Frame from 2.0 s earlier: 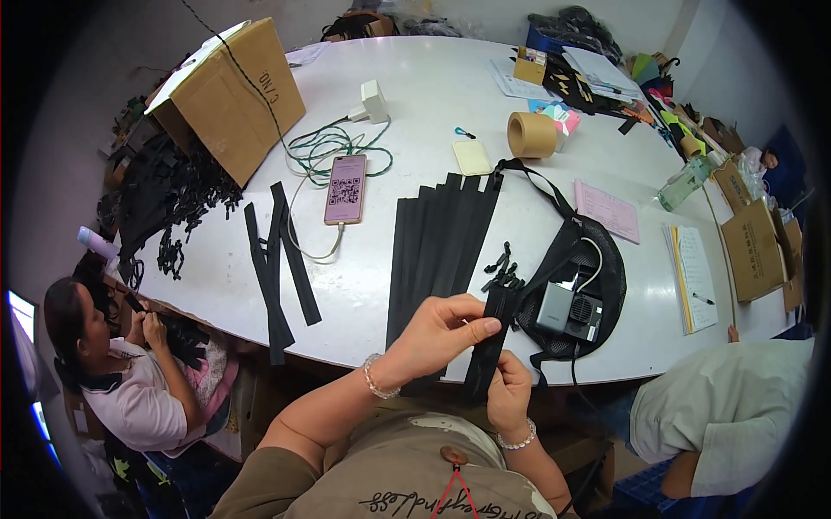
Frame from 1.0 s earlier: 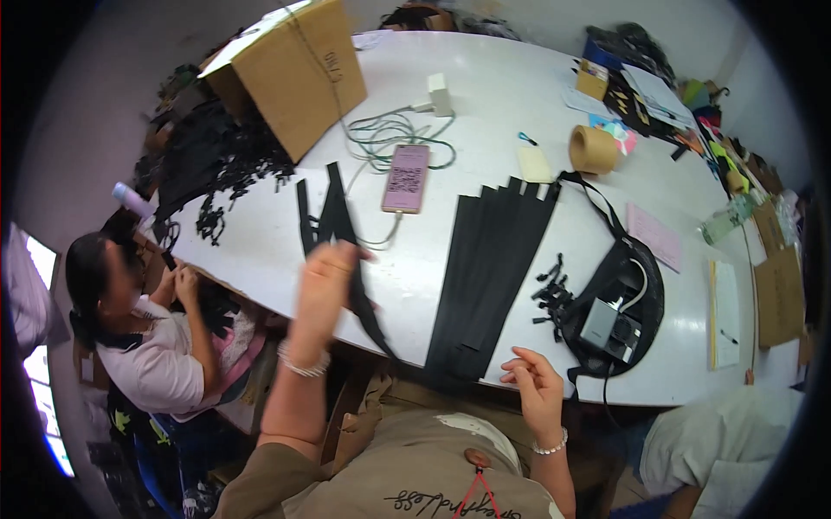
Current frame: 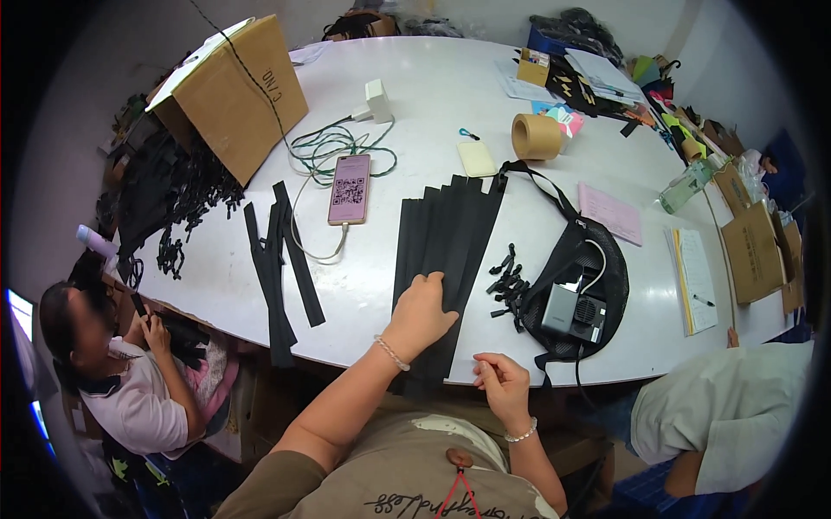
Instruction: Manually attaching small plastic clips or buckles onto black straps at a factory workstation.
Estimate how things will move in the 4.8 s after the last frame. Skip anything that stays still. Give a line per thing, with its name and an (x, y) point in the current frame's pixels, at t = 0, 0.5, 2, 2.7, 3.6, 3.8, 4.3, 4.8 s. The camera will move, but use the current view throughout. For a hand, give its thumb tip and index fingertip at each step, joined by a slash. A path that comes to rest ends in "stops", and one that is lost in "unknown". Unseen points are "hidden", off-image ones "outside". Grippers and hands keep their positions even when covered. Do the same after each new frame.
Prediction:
black zipper strap: (454, 262) (465, 324) (487, 393) (490, 376) (495, 402) stops
small black zipper slider with pull: hidden hidden hidden hidden (497, 270) (493, 270) (497, 318) (497, 353)
left hand: (454, 315)/(440, 280) (455, 350)/(465, 334) (493, 351)/(496, 355) (479, 339)/(487, 345) (490, 269)/(490, 259) (492, 277)/(493, 267) (486, 327)/(493, 319) (492, 359)/(504, 348)
right hand: (484, 366)/(478, 361) (488, 307)/(474, 292) (511, 375)/(505, 369) (538, 366)/(522, 370) (512, 360)/(511, 357) (509, 356)/(509, 352) (514, 363)/(517, 359) (516, 360)/(517, 354)

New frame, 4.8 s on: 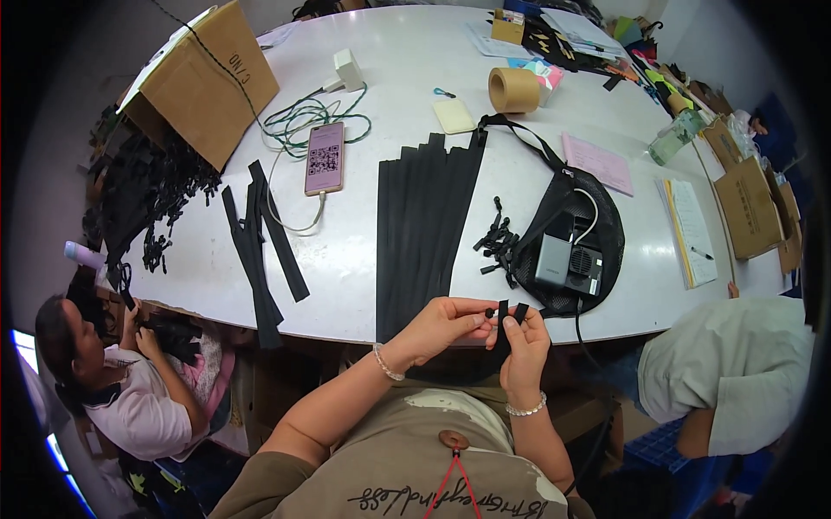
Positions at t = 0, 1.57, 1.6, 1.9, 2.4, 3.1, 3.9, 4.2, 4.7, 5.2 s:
black zipper strap: (496, 361) (494, 374) (494, 374) (496, 375) (492, 377) (489, 380) (485, 379) (485, 379) stops
small black zipper slider with pull: (490, 313) (482, 324) stops
left hand: (485, 320)/(497, 306) (477, 324)/(488, 319) stops
right hand: (511, 318)/(511, 312) (491, 339)/(489, 341) (491, 339)/(489, 342) (494, 340)/(490, 342) (494, 341)/(490, 343) (491, 344)/(487, 346) (488, 341)/(483, 346) (490, 337)/(486, 344) stops

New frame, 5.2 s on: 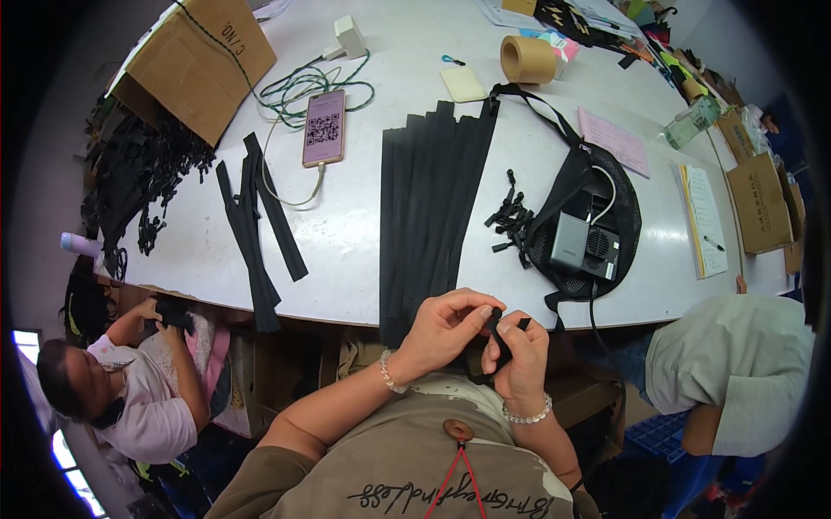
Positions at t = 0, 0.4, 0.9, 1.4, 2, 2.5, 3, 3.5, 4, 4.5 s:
black zipper strap: (491, 371) (487, 372) (482, 348) (474, 343) (474, 348) (477, 349) (477, 349) (482, 355) (486, 370) (482, 362)
small black zipper slider with pull: (496, 313) (499, 313) (501, 298) (486, 286) (489, 306) (492, 316) (491, 317) (491, 331) (492, 346) (484, 337)
left hand: (489, 312)/(502, 309) (491, 312)/(504, 313) (495, 310)/(504, 290) (478, 290)/(489, 276) (481, 303)/(495, 305) (484, 311)/(498, 312) (481, 311)/(496, 312) (484, 335)/(498, 322) (486, 355)/(495, 343) (477, 342)/(478, 341)
right hand: (504, 323)/(501, 334) (506, 322)/(501, 332) (503, 310)/(505, 305) (506, 315)/(497, 313) (498, 324)/(499, 339) (495, 328)/(498, 341) (497, 327)/(498, 338) (502, 339)/(500, 344) (500, 352)/(500, 357) (494, 340)/(492, 341)

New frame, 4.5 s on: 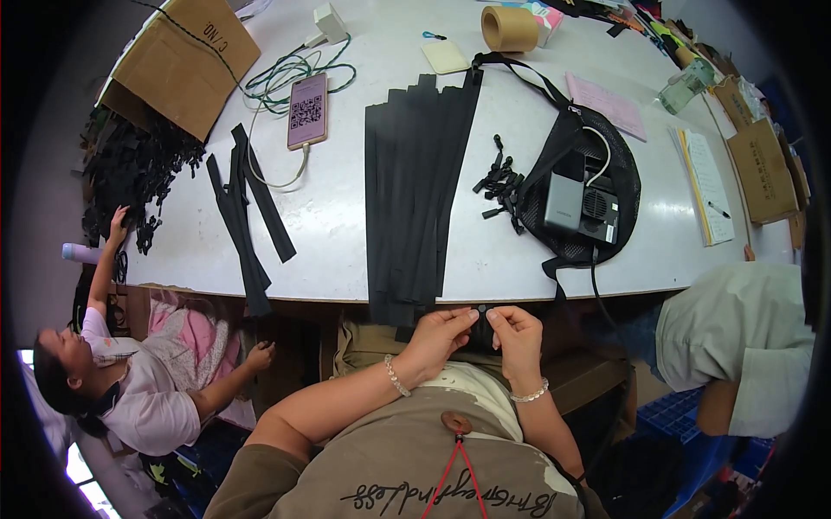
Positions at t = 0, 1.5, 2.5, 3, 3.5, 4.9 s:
black zipper strap: (480, 337) (485, 348) (485, 285) (478, 253) (475, 257) (466, 282)
small black zipper slider with pull: (482, 311) (485, 321) (512, 234) (504, 199) (503, 200) hidden
left hand: (474, 317)/(476, 316) (478, 337)/(480, 327) (496, 241)/(502, 234) (490, 203)/(494, 199) (493, 206)/(500, 191) (459, 218)/(474, 213)
right hand: (492, 314)/(490, 316) (498, 334)/(500, 328) (520, 246)/(517, 237) (505, 214)/(507, 201) (496, 212)/(497, 208) (472, 229)/(476, 241)

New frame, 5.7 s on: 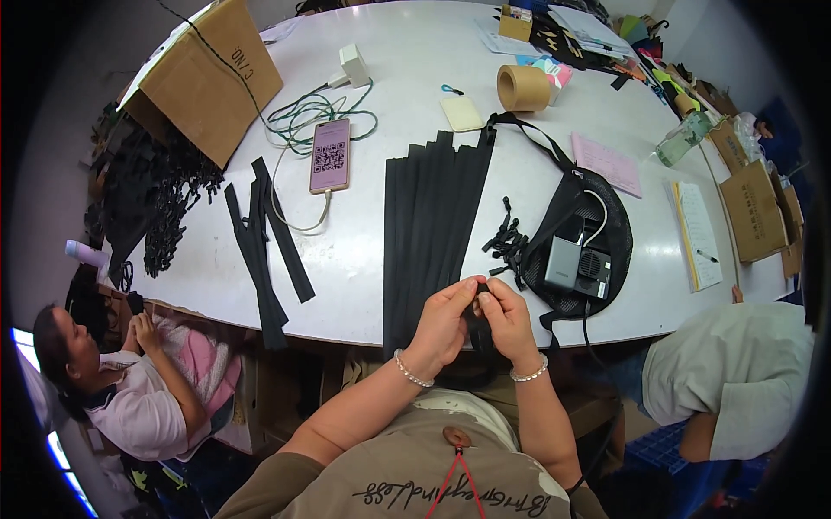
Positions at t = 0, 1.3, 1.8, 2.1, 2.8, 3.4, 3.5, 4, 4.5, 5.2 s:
black zipper strap: (482, 340) (482, 355) (478, 357) (483, 356) (484, 354) (485, 353) (485, 352) (484, 358) (484, 359) (477, 360)
left hand: (471, 283)/(486, 282) (479, 327)/(483, 322) (483, 326)/(485, 320) (486, 316)/(486, 315) (487, 323)/(487, 324) (485, 330)/(478, 327) (484, 331)/(479, 329) (485, 331)/(479, 328) (485, 330)/(478, 329) (479, 324)/(477, 319)
right hand: (482, 296)/(483, 302) (496, 329)/(500, 317) (496, 328)/(501, 316) (502, 317)/(497, 305) (512, 314)/(497, 308) (506, 319)/(501, 309) (506, 318)/(501, 308) (504, 321)/(499, 313) (501, 324)/(497, 314) (491, 327)/(491, 313)

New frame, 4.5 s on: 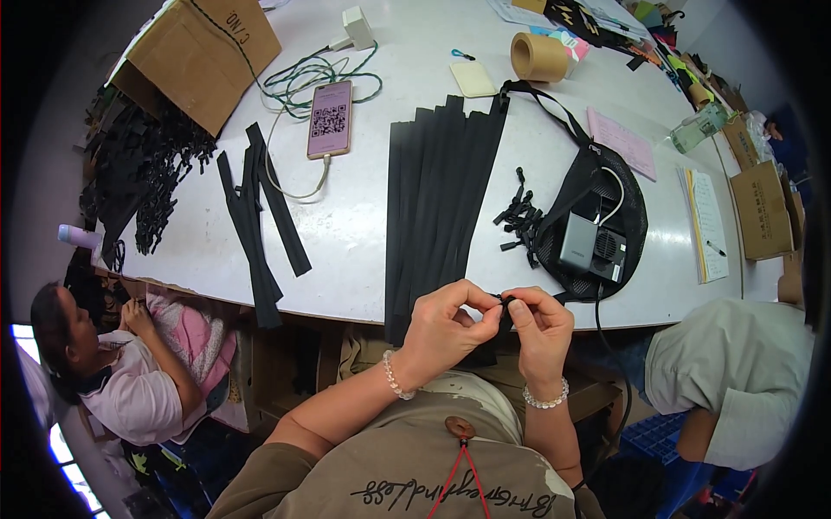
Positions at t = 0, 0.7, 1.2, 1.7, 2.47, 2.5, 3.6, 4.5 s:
black zipper strap: (495, 343) (487, 343) (489, 343) (488, 342) (496, 374) (496, 375) (487, 363) (496, 377)
small black zipper slider with pull: (504, 300) (500, 298) (502, 297) (500, 296) (494, 350) (494, 351) (487, 341) (504, 352)
left hand: (496, 311)/(489, 309) (490, 303)/(488, 298) (491, 299)/(491, 296) (492, 302)/(492, 302) (487, 350)/(489, 348) (485, 356)/(487, 354) (477, 337)/(482, 337) (487, 363)/(491, 356)
right hand: (514, 305)/(510, 294) (503, 307)/(504, 292) (504, 309)/(507, 289) (509, 303)/(505, 293) (507, 348)/(506, 342) (506, 352)/(505, 347) (497, 337)/(496, 338) (508, 363)/(513, 359)

